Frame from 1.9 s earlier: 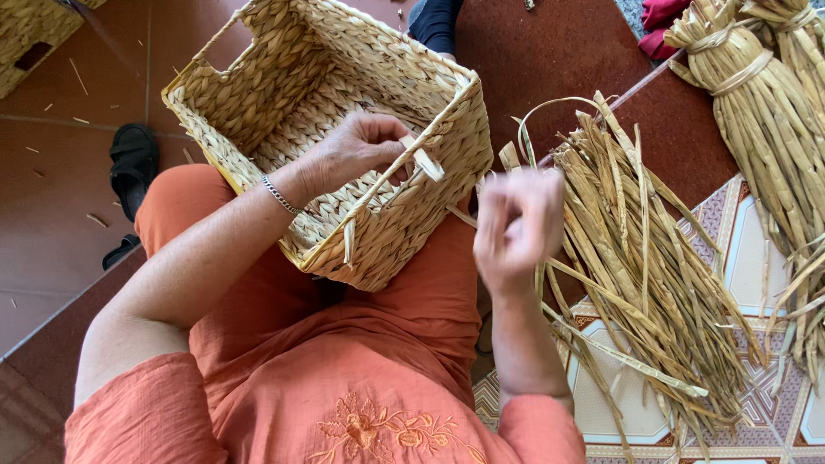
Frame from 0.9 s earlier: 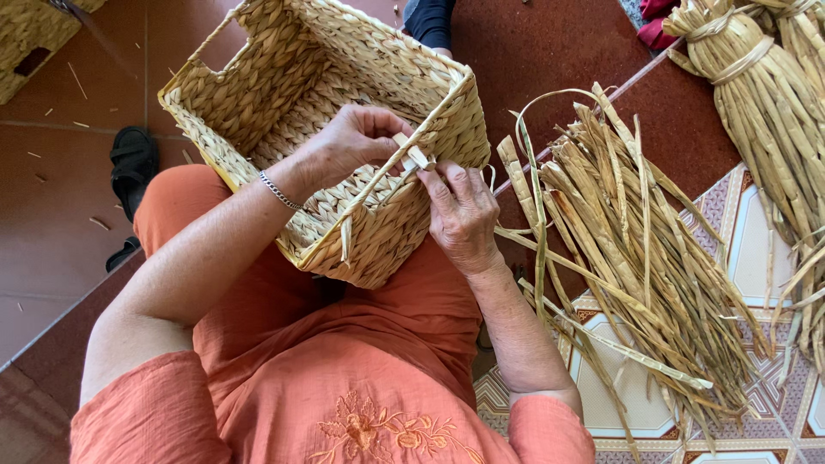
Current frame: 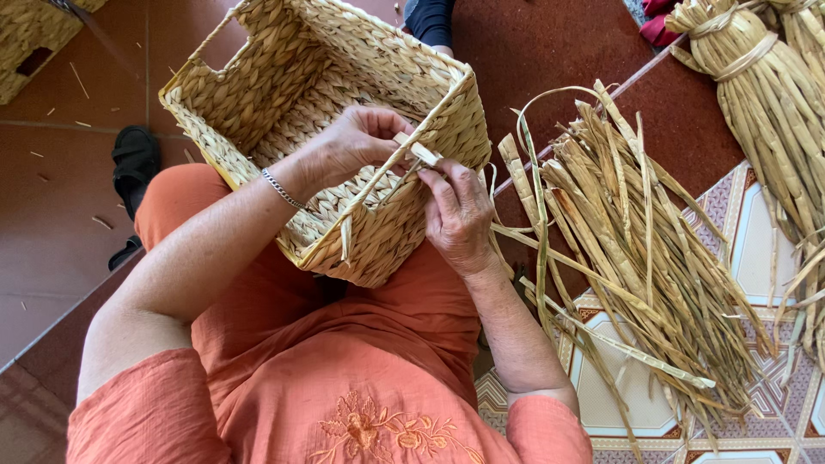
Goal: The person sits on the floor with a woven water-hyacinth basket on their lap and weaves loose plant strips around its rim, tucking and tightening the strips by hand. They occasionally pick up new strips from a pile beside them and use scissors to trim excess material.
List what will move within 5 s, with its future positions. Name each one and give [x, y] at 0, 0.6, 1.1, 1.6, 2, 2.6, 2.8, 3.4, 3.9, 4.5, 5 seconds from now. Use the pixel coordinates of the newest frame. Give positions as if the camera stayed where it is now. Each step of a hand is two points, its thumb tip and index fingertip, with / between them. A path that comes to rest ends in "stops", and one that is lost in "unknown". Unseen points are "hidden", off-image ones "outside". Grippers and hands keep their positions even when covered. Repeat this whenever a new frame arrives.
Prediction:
dried water-hyacinth weaving strip: [421, 152] [427, 151] [429, 155] [439, 202] [439, 227] [433, 208] [437, 235] [394, 210] [386, 125] [364, 90] [387, 118]
left hand: [416, 148]/[424, 138] [417, 154]/[420, 148] [418, 163]/[426, 150] [417, 167]/[419, 149] [412, 172]/[411, 160] [416, 176]/[408, 167] [415, 179]/[411, 169] [418, 161]/[412, 159] [387, 113]/[394, 120] [365, 101]/[373, 67] [390, 108]/[397, 129]
right hand: [439, 185]/[428, 169] [420, 169]/[425, 172] [443, 175]/[439, 175] [470, 232]/[476, 237] [463, 276]/[467, 278] [434, 213]/[435, 221] [429, 225]/[430, 237] [430, 208]/[417, 207] [424, 185]/[422, 167] [438, 183]/[418, 167] [441, 188]/[418, 171]

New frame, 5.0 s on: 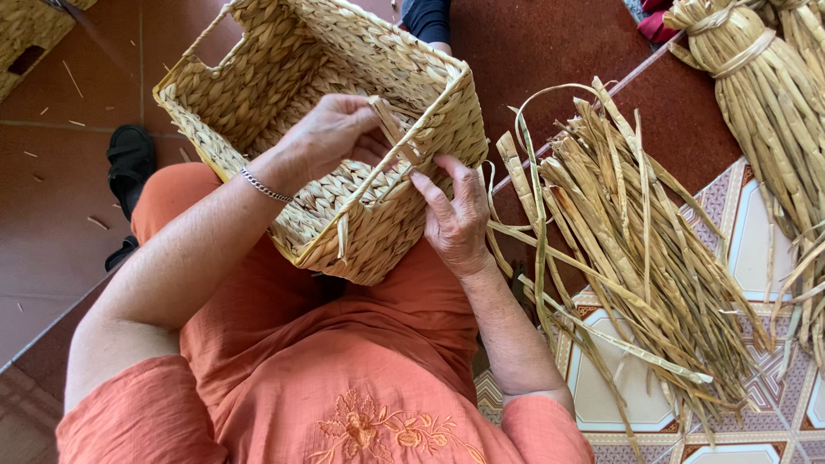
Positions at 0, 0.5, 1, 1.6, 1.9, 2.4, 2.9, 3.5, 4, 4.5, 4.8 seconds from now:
dried water-hyacinth weaving strip: [384, 116] [382, 130] [381, 130] [388, 129] [386, 129] [387, 135] [387, 134] [391, 138] [392, 142] [405, 163] [442, 207]
left hand: [388, 106]/[394, 128] [406, 158]/[413, 151] [407, 156]/[413, 148] [408, 166]/[411, 158] [405, 157]/[412, 152] [409, 167]/[413, 162] [410, 165]/[417, 161] [409, 167]/[414, 160] [415, 167]/[418, 166] [409, 156]/[414, 154] [407, 160]/[411, 155]
right hand: [439, 186]/[416, 169] [440, 192]/[417, 170] [434, 187]/[421, 167] [412, 180]/[428, 164] [416, 179]/[426, 167] [415, 178]/[425, 170] [417, 177]/[428, 170] [421, 175]/[429, 171] [415, 171]/[423, 171] [432, 179]/[434, 186] [485, 236]/[488, 246]

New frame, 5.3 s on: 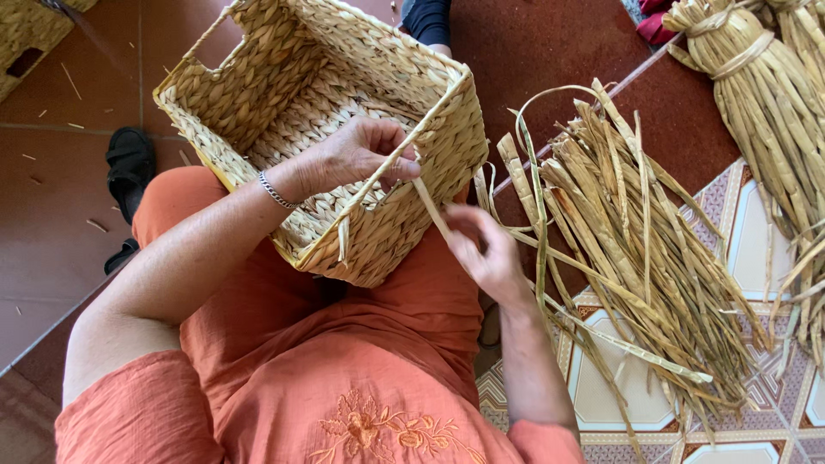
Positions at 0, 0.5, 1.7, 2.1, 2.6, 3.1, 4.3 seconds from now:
dried water-hyacinth weaving strip: [434, 213] [425, 209] [367, 122] [370, 126] [381, 140] [392, 145] [437, 214]
left hand: [412, 170]/[407, 167] [408, 191]/[416, 163] [370, 124]/[360, 96] [358, 114]/[355, 107] [401, 161]/[405, 152] [416, 171]/[415, 164] [406, 174]/[412, 175]
right hand: [455, 238]/[453, 216] [427, 225]/[433, 225] [437, 194]/[419, 175] [437, 186]/[415, 173] [443, 202]/[418, 182] [440, 206]/[415, 184] [471, 240]/[472, 247]

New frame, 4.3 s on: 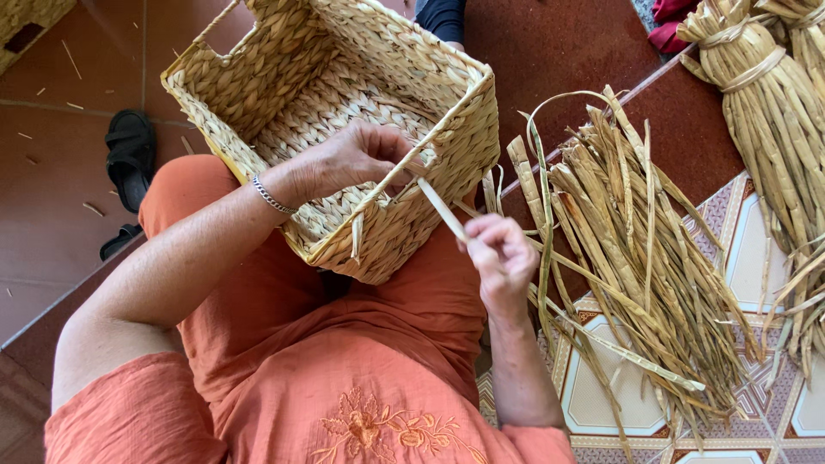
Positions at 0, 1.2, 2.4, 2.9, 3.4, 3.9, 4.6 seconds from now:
dried water-hyacinth weaving strip: [443, 213] [435, 235] [365, 134] [374, 140] [393, 151] [395, 158] [393, 163]
left hand: [414, 171]/[420, 172] [427, 179]/[425, 174] [370, 140]/[352, 71] [364, 144]/[355, 136] [397, 169]/[404, 165] [411, 182]/[413, 169] [405, 182]/[414, 162]
right hand: [476, 240]/[477, 248] [432, 218]/[431, 227] [424, 193]/[413, 182] [428, 202]/[412, 189] [426, 205]/[410, 189] [432, 214]/[414, 192] [407, 197]/[421, 197]

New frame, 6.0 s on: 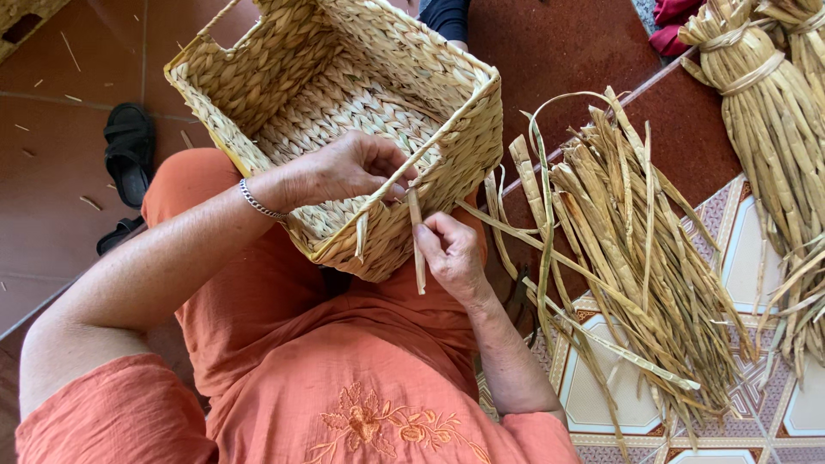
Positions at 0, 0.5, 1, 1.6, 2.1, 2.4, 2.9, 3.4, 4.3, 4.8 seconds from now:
dried water-hyacinth weaving strip: [418, 238] [411, 187] [393, 144] [368, 131] [373, 147] [374, 150] [367, 140] [396, 173] [393, 130] [389, 150]
left hand: [407, 192]/[419, 178] [399, 193]/[415, 180] [397, 140]/[409, 159] [373, 119]/[364, 81] [373, 146]/[379, 126] [374, 151]/[374, 140] [384, 185]/[397, 182] [408, 191]/[398, 187] [395, 190]/[397, 187] [373, 137]/[377, 133]
right hand: [418, 226]/[420, 237] [428, 206]/[412, 188] [421, 177]/[417, 161] [411, 179]/[413, 164] [424, 202]/[407, 191] [418, 213]/[408, 197] [415, 214]/[406, 201] [425, 216]/[403, 201] [428, 214]/[402, 196] [437, 216]/[417, 189]

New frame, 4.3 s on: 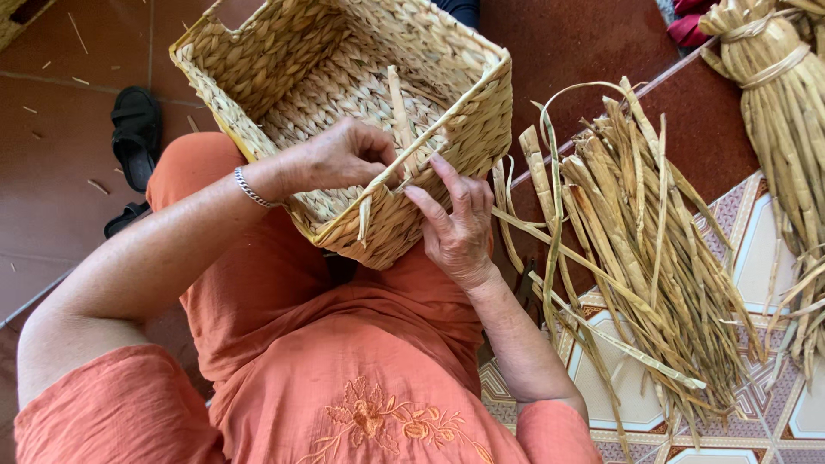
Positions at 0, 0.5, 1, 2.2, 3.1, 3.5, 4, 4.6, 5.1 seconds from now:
dried water-hyacinth weaving strip: [401, 119] [396, 139] [395, 149] [414, 184] [412, 203] [417, 206] [398, 175] [381, 131] [381, 157]
left hand: [401, 179]/[403, 176] [381, 125]/[385, 121] [401, 154]/[410, 149] [405, 166]/[416, 152] [401, 187]/[400, 181] [400, 174]/[416, 148] [384, 169]/[412, 146] [384, 141]/[394, 137] [371, 180]/[382, 169]
right hand: [434, 205]/[409, 186] [444, 207]/[424, 179] [432, 199]/[418, 182] [426, 192]/[427, 201] [415, 222]/[419, 224] [435, 210]/[417, 188] [404, 174]/[416, 164] [401, 189]/[412, 156] [408, 195]/[414, 177]

